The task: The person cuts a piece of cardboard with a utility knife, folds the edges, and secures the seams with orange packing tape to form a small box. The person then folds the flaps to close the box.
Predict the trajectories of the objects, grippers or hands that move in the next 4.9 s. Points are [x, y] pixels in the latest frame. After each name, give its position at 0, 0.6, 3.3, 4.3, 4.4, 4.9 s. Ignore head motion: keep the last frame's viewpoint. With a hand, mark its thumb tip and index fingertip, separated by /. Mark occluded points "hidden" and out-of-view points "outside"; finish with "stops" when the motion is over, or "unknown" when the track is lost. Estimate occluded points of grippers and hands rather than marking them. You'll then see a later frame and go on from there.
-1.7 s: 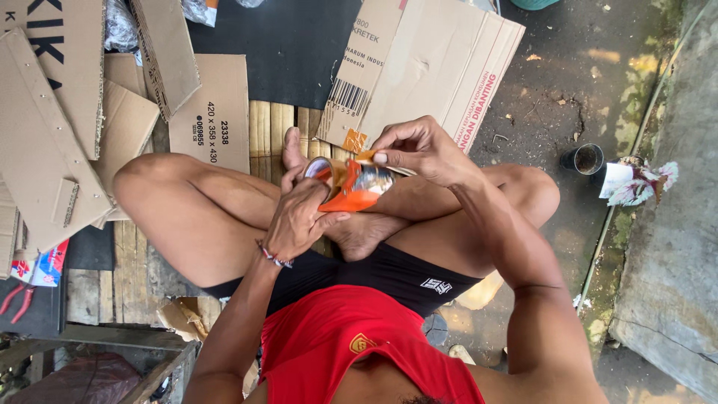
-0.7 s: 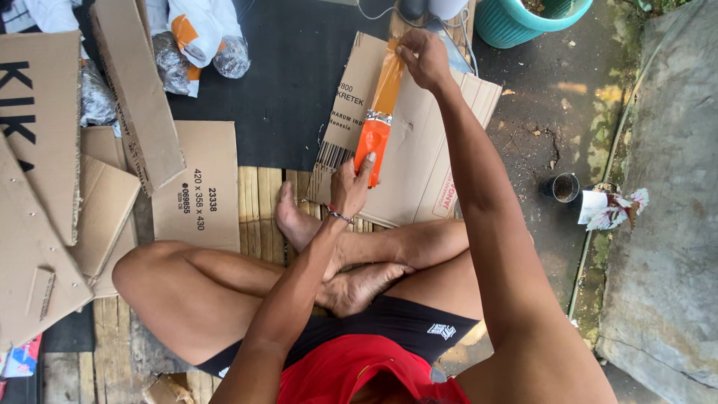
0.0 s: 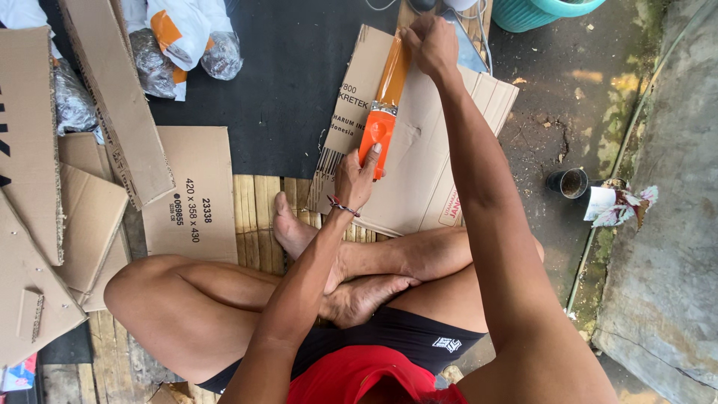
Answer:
orange tape dispenser with tape roll: [377, 140] [374, 142] [331, 237] [332, 231] [335, 225] [291, 202]
left hand: [378, 145]/[375, 162] [376, 150]/[373, 169] [330, 217]/[322, 202] [325, 212]/[319, 191] [326, 206]/[325, 178] [331, 180]/[325, 169]
right hand: [402, 27]/[410, 29] [398, 31]/[408, 16] [335, 97]/[342, 73] [331, 198]/[313, 161] [329, 203]/[317, 164] [328, 206]/[322, 166]

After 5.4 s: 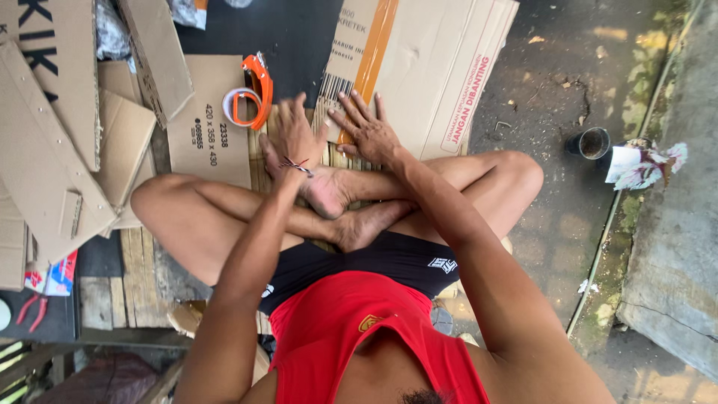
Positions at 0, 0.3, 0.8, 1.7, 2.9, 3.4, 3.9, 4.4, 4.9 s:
creased cardboard sheet with red lettering and orange tape: [415, 70] [413, 61] [414, 57] [415, 65] [380, 27] [381, 64] [373, 100] [363, 105] [363, 75]
left hand: [325, 128]/[303, 102] [332, 100]/[316, 108] [334, 91]/[334, 100] [356, 132]/[357, 127] [333, 129]/[341, 127] [360, 183]/[340, 136] [320, 151]/[313, 128] [329, 139]/[330, 109] [329, 88]/[324, 66]
right hand: [337, 150]/[331, 109] [342, 148]/[343, 112] [358, 138]/[355, 129] [363, 35]/[391, 8] [339, 152]/[353, 111] [439, 100]/[440, 79] [430, 112]/[434, 100] [424, 103]/[427, 92] [409, 91]/[420, 50]

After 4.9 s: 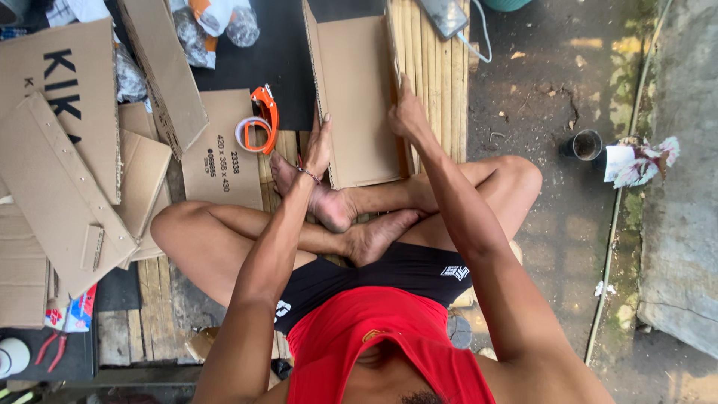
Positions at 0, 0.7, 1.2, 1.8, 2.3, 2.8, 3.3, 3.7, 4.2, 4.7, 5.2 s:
creased cardboard sheet with red lettering and orange tape: [359, 99] [400, 76] [416, 90] [403, 88] [414, 85] [408, 86] [402, 88] [428, 93] [426, 88] [428, 115] [422, 116]
left hand: [329, 113]/[322, 94] [358, 147]/[320, 90] [374, 154]/[341, 97] [371, 142]/[343, 92] [369, 149]/[344, 99] [373, 140]/[344, 94] [371, 127]/[340, 86] [361, 112]/[336, 69] [359, 124]/[344, 91] [352, 147]/[343, 126] [357, 150]/[340, 128]
right hand: [403, 110]/[409, 73] [422, 124]/[427, 81] [412, 129]/[423, 109] [420, 126]/[422, 116] [436, 134]/[441, 128] [437, 128]/[424, 116] [434, 116]/[433, 93] [428, 97]/[426, 65] [425, 112]/[417, 91] [415, 159]/[431, 133] [405, 153]/[434, 127]

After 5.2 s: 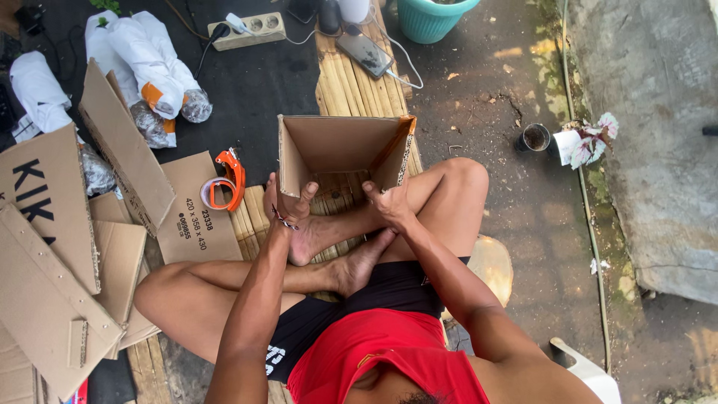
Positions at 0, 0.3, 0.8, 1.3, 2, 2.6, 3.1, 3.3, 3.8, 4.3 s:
creased cardboard sheet with red lettering and orange tape: [342, 146] [339, 143] [355, 139] [353, 138] [397, 150] [381, 146] [384, 151] stops
left hand: [317, 189]/[300, 173] [311, 186]/[302, 169] [279, 208]/[270, 173] [344, 181]/[320, 109] [390, 204]/[391, 119] [377, 188]/[379, 108] [373, 192]/[377, 123] [371, 194]/[377, 127] [366, 198]/[378, 126] [366, 198]/[375, 127]
right hand: [361, 181]/[381, 153] [369, 187]/[377, 170] [470, 116]/[418, 88] [372, 136]/[347, 133] [355, 144]/[352, 129] [360, 146]/[362, 132] [359, 153]/[350, 150] [358, 137]/[358, 121] [445, 117]/[461, 128] [446, 97]/[452, 86]

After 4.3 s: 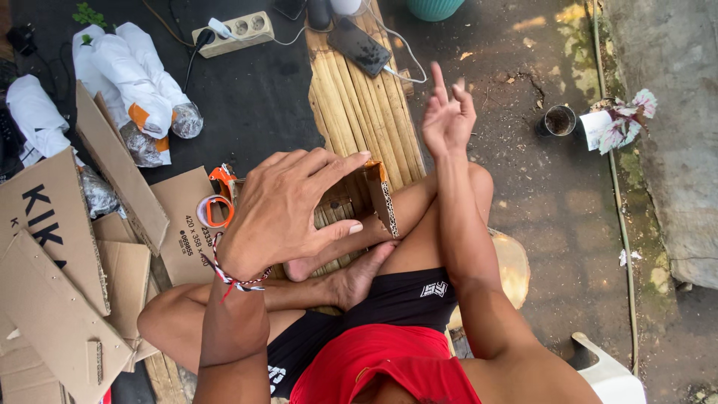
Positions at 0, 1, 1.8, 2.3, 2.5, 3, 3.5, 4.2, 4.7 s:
creased cardboard sheet with red lettering and orange tape: [366, 187] [366, 187] [366, 187] [366, 187] [366, 187] [366, 187] [366, 187] [313, 194] [311, 172]
left hand: [355, 229]/[362, 152] [362, 230]/[368, 155] [362, 229]/[367, 152] [361, 229]/[365, 152] [364, 229]/[369, 151] [364, 230]/[370, 153] [358, 231]/[362, 155] [105, 219]/[127, 196] [296, 197]/[300, 192]
right hand: [454, 90]/[462, 73] [436, 106]/[447, 90] [467, 98]/[465, 92] [440, 105]/[428, 100] [409, 113]/[399, 102] [425, 96]/[407, 94] unknown

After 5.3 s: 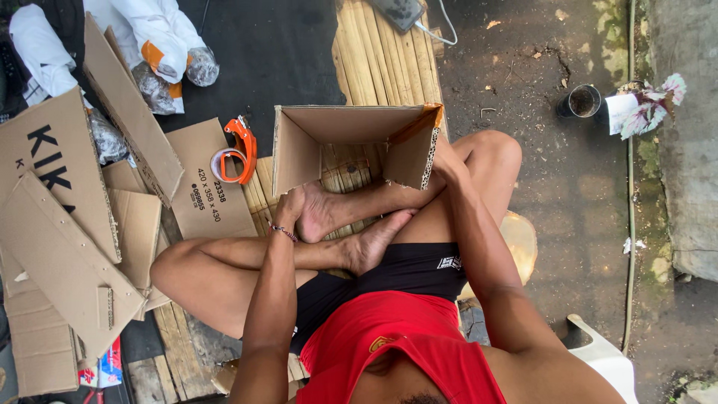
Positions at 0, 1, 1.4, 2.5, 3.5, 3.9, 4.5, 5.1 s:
left hand: [301, 171]/[306, 170] [301, 163]/[305, 159] [300, 168]/[302, 161] [302, 167]/[301, 160] [220, 227]/[174, 184] [329, 249]/[368, 144] [422, 315]/[415, 222] [417, 300]/[417, 244]
right hand: [409, 139]/[404, 135] [393, 155]/[388, 153] [399, 141]/[392, 139] [398, 145]/[395, 146] [396, 124]/[389, 125] [392, 122]/[385, 122] [386, 123]/[378, 122] [386, 123]/[377, 122]

